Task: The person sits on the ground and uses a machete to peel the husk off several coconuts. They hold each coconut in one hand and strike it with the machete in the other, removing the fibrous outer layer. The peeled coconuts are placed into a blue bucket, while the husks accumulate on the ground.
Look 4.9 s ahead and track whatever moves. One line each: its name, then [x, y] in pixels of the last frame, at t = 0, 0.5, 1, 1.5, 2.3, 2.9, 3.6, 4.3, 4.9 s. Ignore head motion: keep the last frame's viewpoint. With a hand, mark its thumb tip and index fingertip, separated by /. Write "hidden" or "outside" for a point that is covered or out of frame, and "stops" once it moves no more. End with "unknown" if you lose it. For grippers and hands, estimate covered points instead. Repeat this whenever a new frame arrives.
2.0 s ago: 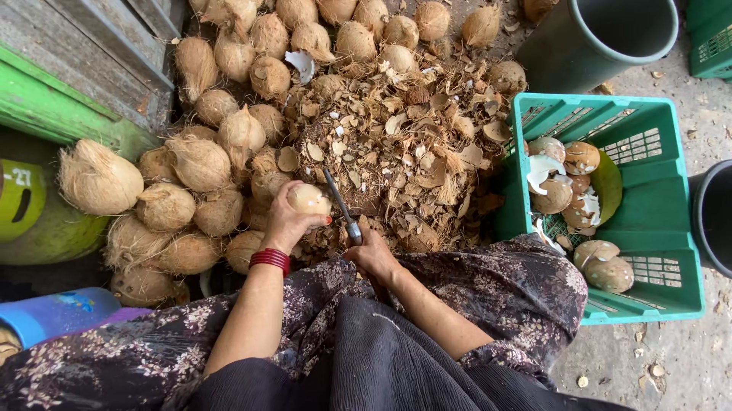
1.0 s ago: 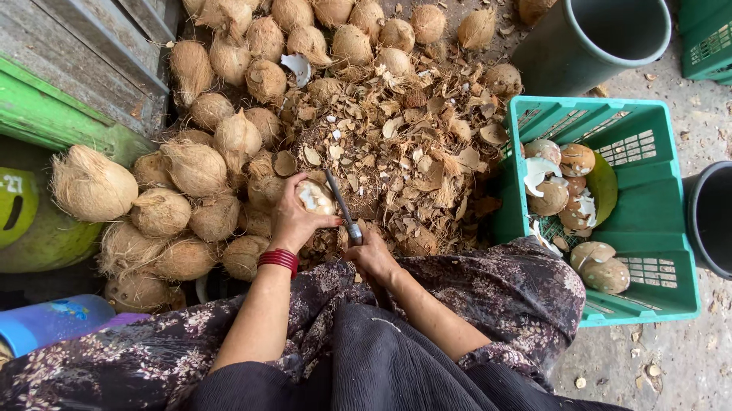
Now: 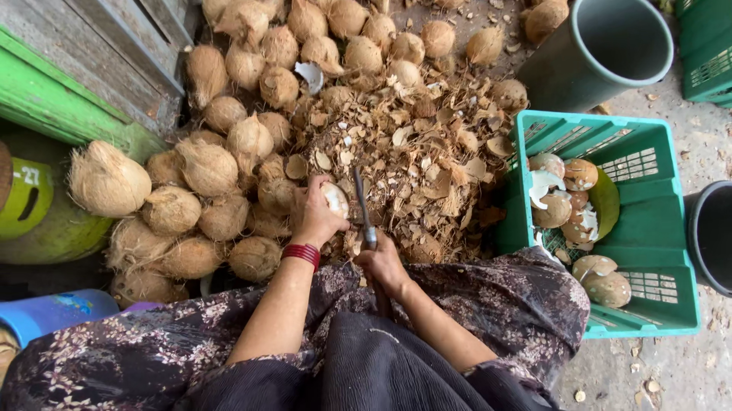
machete with dark blade and wooden handle: [368, 227] [368, 227] [357, 232] [354, 243] [374, 229] [354, 234] [352, 230] [352, 234] [362, 231]
left hand: [348, 228]/[326, 177] [348, 227]/[326, 179] [340, 234]/[319, 189] [350, 223]/[325, 186] [338, 229]/[323, 182] [336, 227]/[313, 182] [336, 228]/[306, 187] [345, 227]/[318, 182] [343, 229]/[315, 183]
right hand: [361, 262]/[366, 250] [358, 261]/[368, 254] [350, 267]/[355, 259] [350, 271]/[359, 253] [352, 258]/[361, 257] [342, 257]/[349, 251] [346, 266]/[351, 257] stops

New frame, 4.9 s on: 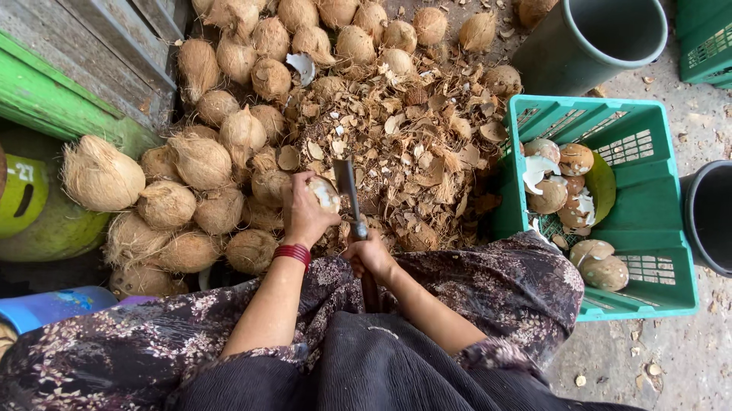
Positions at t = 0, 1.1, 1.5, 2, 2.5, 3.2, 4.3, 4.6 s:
machete with dark blade and wooden handle: [357, 221] [345, 227] [355, 216] [376, 210] [352, 227] [351, 223] [374, 218] [374, 219]
right hand: [345, 254]/[351, 244] [343, 253]/[346, 237] [340, 248]/[349, 240] [365, 239]/[371, 233] [351, 262]/[357, 247] [347, 256]/[354, 250] [360, 251]/[368, 252] [362, 249]/[368, 251]

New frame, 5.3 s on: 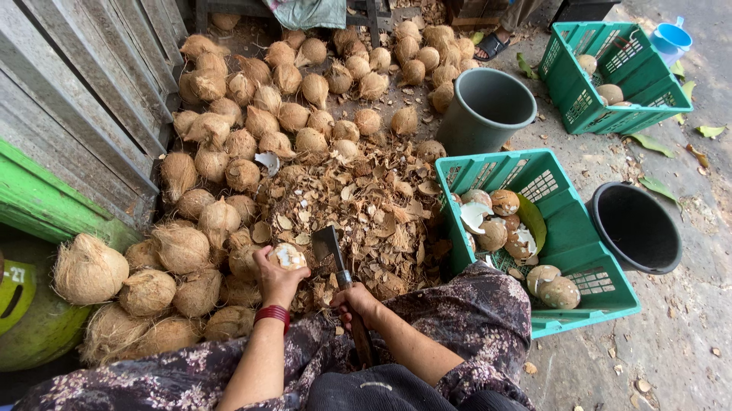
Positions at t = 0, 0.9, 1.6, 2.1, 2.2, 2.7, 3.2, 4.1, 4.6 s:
machete with dark blade and wooden handle: [342, 272] [342, 269] [341, 268] [342, 269] [342, 269] [341, 269] [329, 271] [323, 269] [321, 262]
small pale partly shelled coconut: [287, 258] [275, 254] [275, 254] [273, 255] [273, 255] [272, 255] [275, 256] [280, 255] [280, 252]
left hand: [308, 271]/[266, 246] [289, 250]/[257, 243] [288, 251]/[257, 245] [290, 252]/[255, 247] [288, 252]/[255, 247] [291, 253]/[257, 246] [299, 265]/[264, 244] [303, 269]/[265, 244] [301, 273]/[274, 235]
right hand: [334, 302]/[339, 301] [334, 299]/[339, 297] [333, 299]/[340, 296] [333, 300]/[340, 298] [333, 300]/[340, 298] [334, 300]/[339, 297] [327, 303]/[328, 289] [319, 299]/[322, 293] [315, 294]/[316, 284]

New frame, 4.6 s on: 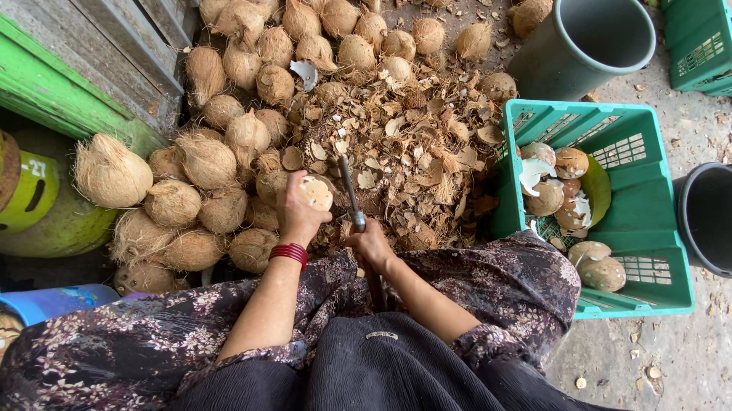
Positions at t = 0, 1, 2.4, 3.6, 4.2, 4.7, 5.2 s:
small pale partly shelled coconut: [313, 194] [322, 200] [316, 202] [322, 209] [310, 200] [312, 201] [319, 210]
left hand: [332, 220]/[309, 175] [330, 215]/[318, 178] [323, 223]/[317, 188] [340, 222]/[316, 183] [335, 219]/[304, 183] [327, 220]/[302, 182] [330, 226]/[312, 187]

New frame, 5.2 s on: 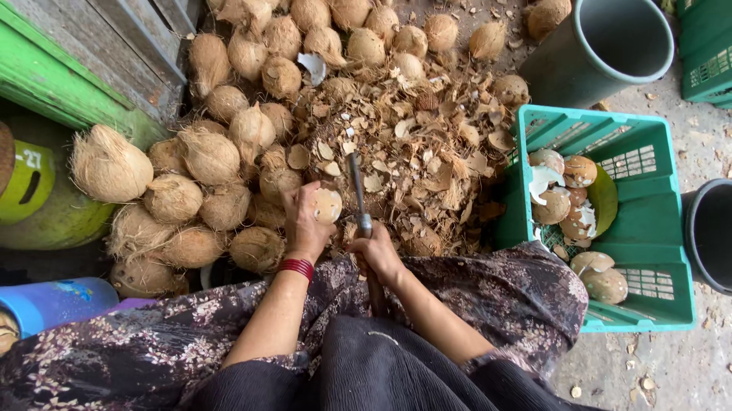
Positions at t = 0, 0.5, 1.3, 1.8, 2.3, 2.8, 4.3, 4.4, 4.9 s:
small pale partly shelled coconut: [323, 205] [322, 208] [324, 205] [315, 202] [326, 201] [317, 208] [318, 197] [321, 197] [324, 187]
left hand: [332, 222]/[315, 182] [334, 218]/[314, 182] [333, 222]/[314, 186] [338, 217]/[298, 187] [343, 222]/[306, 189] [334, 229]/[299, 191] [335, 218]/[317, 173] stops

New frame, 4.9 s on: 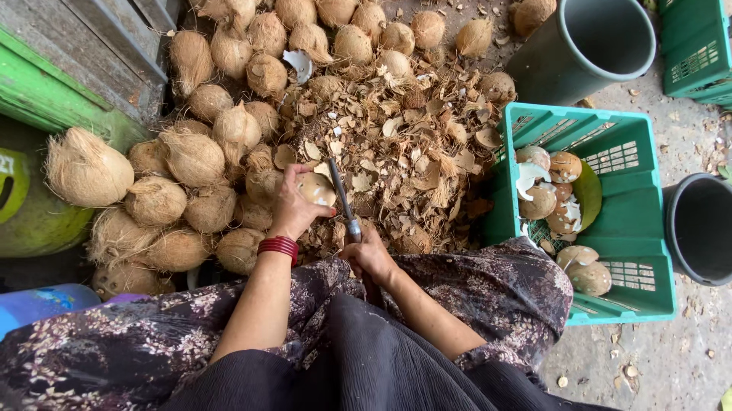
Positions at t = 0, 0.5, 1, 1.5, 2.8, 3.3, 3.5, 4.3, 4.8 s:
machete with dark blade and wooden handle: [350, 220] [348, 216] [350, 222] [352, 224] [342, 221] [352, 213] [346, 187] [335, 197] [335, 197]
small pale partly shelled coconut: [315, 192] [314, 190] [316, 192] [319, 193] [307, 193] [295, 188] [301, 180] [331, 199] [340, 206]
left hand: [332, 217]/[308, 175] [331, 217]/[311, 174] [331, 218]/[312, 173] [335, 214]/[317, 169] [320, 212]/[310, 168] [310, 207]/[274, 170] [314, 202]/[284, 163] outside outside
right hand: [341, 259]/[349, 250] [337, 253]/[341, 245] [337, 255]/[340, 251] [340, 252]/[348, 242] [333, 250]/[338, 245] [348, 244]/[351, 235] [354, 218]/[365, 195] [337, 216]/[363, 164] [336, 226]/[359, 173]

